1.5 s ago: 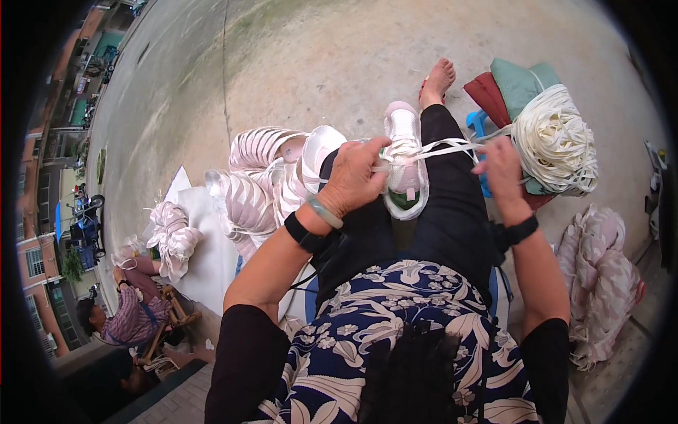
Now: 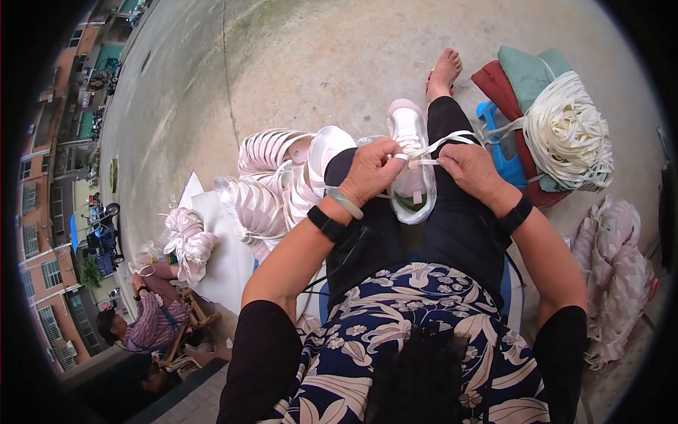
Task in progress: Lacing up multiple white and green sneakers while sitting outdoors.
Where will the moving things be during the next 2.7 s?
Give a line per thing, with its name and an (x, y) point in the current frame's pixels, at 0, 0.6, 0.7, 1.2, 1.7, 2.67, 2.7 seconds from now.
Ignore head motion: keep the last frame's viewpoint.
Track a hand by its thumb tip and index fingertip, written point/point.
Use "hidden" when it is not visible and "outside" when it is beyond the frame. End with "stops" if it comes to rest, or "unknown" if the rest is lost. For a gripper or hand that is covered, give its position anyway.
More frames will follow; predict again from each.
flat white shoelace: (429, 159) (457, 161) (460, 166) (425, 157) (429, 147) stops
left hand: (399, 160)/(399, 159) (404, 168)/(396, 159) (402, 172)/(392, 162) (396, 176)/(387, 170) (410, 169)/(407, 160) (401, 169)/(396, 169) (393, 173)/(389, 173)
right hand: (442, 161)/(446, 162) (513, 163)/(516, 166) (517, 171)/(520, 174) (416, 177)/(430, 152) (420, 178)/(434, 158) (425, 177)/(428, 158) (426, 177)/(429, 157)

